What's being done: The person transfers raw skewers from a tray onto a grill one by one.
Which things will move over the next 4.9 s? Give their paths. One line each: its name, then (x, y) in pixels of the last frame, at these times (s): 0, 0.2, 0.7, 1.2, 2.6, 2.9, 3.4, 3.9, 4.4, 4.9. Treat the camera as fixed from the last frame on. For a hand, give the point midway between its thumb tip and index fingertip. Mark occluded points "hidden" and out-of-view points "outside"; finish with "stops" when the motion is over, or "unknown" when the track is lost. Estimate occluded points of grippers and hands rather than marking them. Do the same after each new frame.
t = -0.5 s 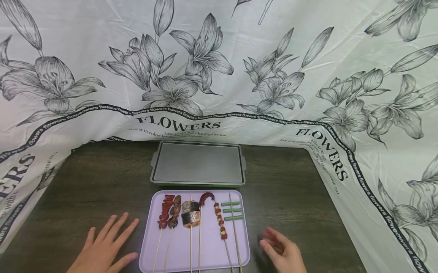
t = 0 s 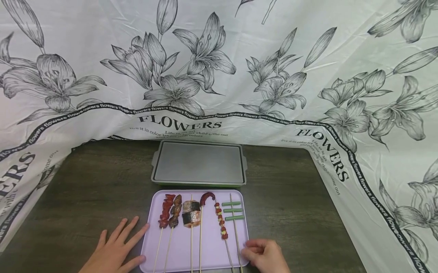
green bean skewer: (233, 217) (233, 217) (233, 217) (235, 218) (233, 167) stops
right hand: (242, 250) (236, 252) (238, 254) (240, 254) (231, 193) (229, 190) (230, 190) (237, 199) (244, 225) (232, 247)

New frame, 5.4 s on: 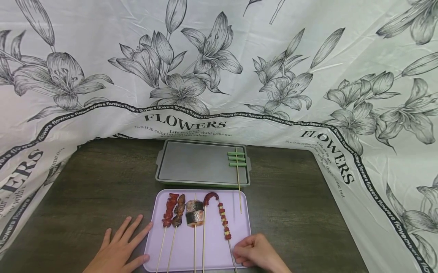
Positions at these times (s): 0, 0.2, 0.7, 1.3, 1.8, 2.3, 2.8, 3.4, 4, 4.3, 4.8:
red and yellow chunk skewer: (225, 226) (225, 226) (227, 226) (228, 223) (227, 220) (225, 204) (227, 175) (226, 167) stops
right hand: (232, 254) (229, 257) (229, 259) (233, 254) (232, 251) (230, 236) (227, 201) (225, 187) (225, 184) (225, 185) (227, 189)

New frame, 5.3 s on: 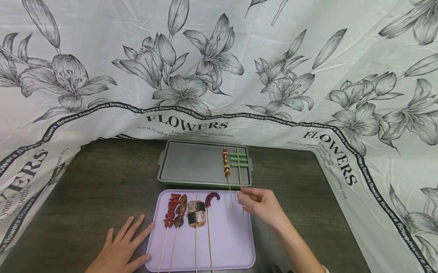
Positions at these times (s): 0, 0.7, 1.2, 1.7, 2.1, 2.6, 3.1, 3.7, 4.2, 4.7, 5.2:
curled octopus tentacle skewer: (208, 205) (208, 205) (208, 205) (208, 204) (208, 204) (210, 204) (209, 203) (204, 194) (210, 176) (211, 164) (212, 158)
right hand: (237, 195) (220, 250) (213, 250) (207, 256) (207, 256) (214, 254) (216, 256) (212, 246) (213, 223) (212, 203) (212, 195)

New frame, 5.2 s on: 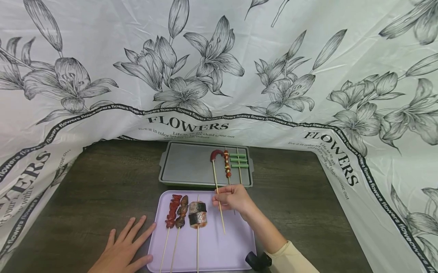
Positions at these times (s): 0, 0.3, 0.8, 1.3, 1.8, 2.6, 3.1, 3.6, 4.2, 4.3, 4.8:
right hand: (213, 196) (214, 194) (214, 191) (215, 194) (220, 197) (211, 257) (205, 253) (194, 256) (196, 258) stops

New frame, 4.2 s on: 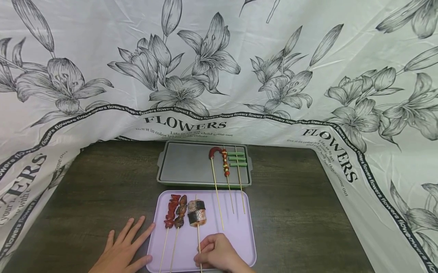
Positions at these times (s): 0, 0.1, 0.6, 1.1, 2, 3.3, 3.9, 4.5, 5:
seaweed-wrapped roll skewer: (197, 217) (198, 217) (198, 217) (197, 220) (199, 192) (202, 163) stops
right hand: (194, 258) (196, 256) (197, 258) (197, 264) (196, 235) (198, 193) (198, 193) (202, 195) (207, 201)

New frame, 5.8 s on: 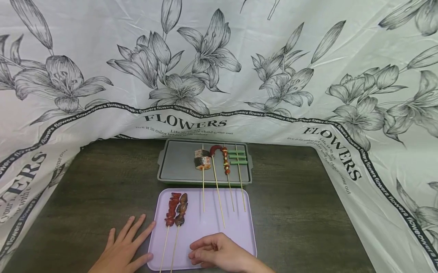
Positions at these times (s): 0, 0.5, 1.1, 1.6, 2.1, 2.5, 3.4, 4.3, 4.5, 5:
brown meat skewer: (181, 215) (181, 215) (181, 215) (182, 215) (184, 214) (188, 213) (186, 189) (189, 170) (189, 167) (189, 163)
right hand: (191, 252) (185, 248) (173, 250) (172, 254) (178, 256) (182, 254) (180, 231) (181, 199) (181, 194) (181, 190)

